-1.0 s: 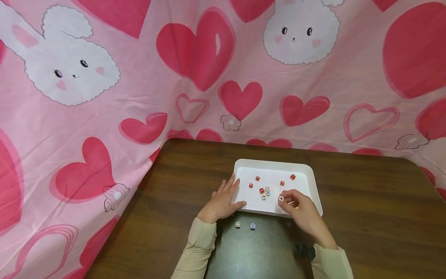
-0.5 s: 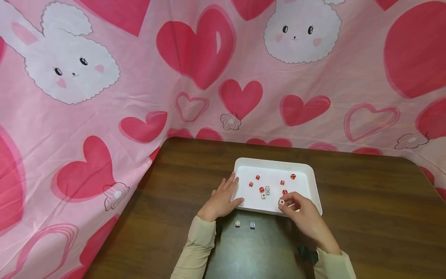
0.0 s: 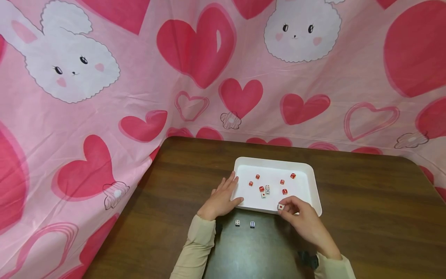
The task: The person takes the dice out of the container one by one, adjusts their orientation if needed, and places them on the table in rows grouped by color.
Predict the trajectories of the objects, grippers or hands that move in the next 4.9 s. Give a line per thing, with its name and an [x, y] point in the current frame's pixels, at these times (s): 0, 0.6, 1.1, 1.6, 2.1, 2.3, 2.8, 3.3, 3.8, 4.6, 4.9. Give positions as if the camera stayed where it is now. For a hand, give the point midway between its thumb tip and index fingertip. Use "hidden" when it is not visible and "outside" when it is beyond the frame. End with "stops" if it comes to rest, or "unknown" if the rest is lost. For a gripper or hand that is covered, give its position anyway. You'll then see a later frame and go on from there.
white die with one red pip on top: [280, 207] [279, 217] [273, 223] [268, 225] stops
right hand: [280, 210] [278, 222] [272, 228] [268, 230] [268, 231] [268, 232] [269, 233] [270, 231] [270, 230] [270, 202] [268, 197]

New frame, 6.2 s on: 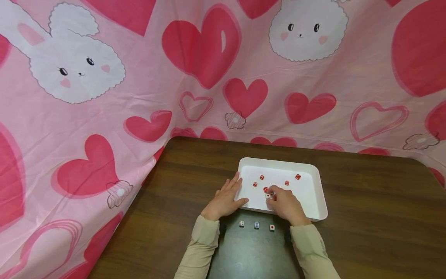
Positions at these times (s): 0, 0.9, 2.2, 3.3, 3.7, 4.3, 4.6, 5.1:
white die with one red pip on top: [268, 196] [268, 198] [271, 199] [276, 199] [280, 202] [285, 206] [288, 210] [289, 215]
right hand: [269, 200] [270, 204] [272, 203] [277, 204] [280, 206] [285, 210] [287, 213] [289, 220]

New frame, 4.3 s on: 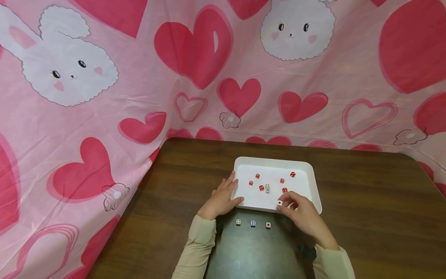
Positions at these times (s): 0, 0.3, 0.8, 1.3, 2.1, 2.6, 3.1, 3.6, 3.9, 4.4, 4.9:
white die with one red pip on top: [279, 203] [283, 206] [284, 212] [285, 217] [282, 223] stops
right hand: [279, 206] [281, 210] [283, 216] [284, 222] [282, 229] [283, 231] stops

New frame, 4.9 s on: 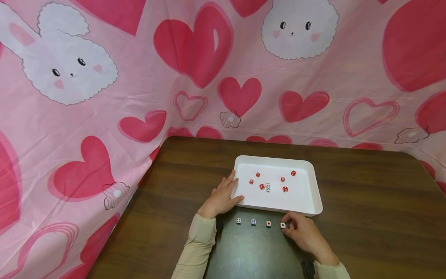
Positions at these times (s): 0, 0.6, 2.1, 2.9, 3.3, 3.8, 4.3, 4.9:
right hand: [284, 231] [285, 225] [274, 198] [271, 195] [271, 194] [274, 197] [275, 202] [276, 201]

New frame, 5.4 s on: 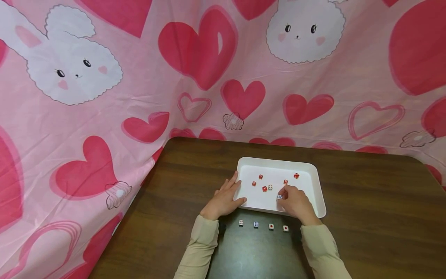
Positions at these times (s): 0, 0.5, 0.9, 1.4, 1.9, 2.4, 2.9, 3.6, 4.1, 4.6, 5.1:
white die with five blue pips on top: [279, 197] [281, 197] [282, 196] [286, 195] [288, 195] [291, 198] [295, 203] [302, 209] [304, 218] [303, 227] [302, 230]
right hand: [281, 202] [281, 202] [281, 199] [285, 197] [287, 198] [290, 200] [295, 205] [301, 211] [303, 222] [302, 232] [303, 236]

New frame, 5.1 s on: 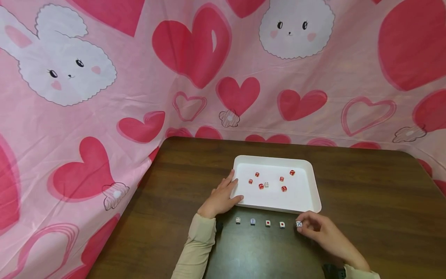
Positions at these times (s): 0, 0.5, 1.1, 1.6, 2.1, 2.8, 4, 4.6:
right hand: [299, 229] [297, 229] [298, 229] [299, 230] [299, 231] [300, 230] [287, 193] [277, 186]

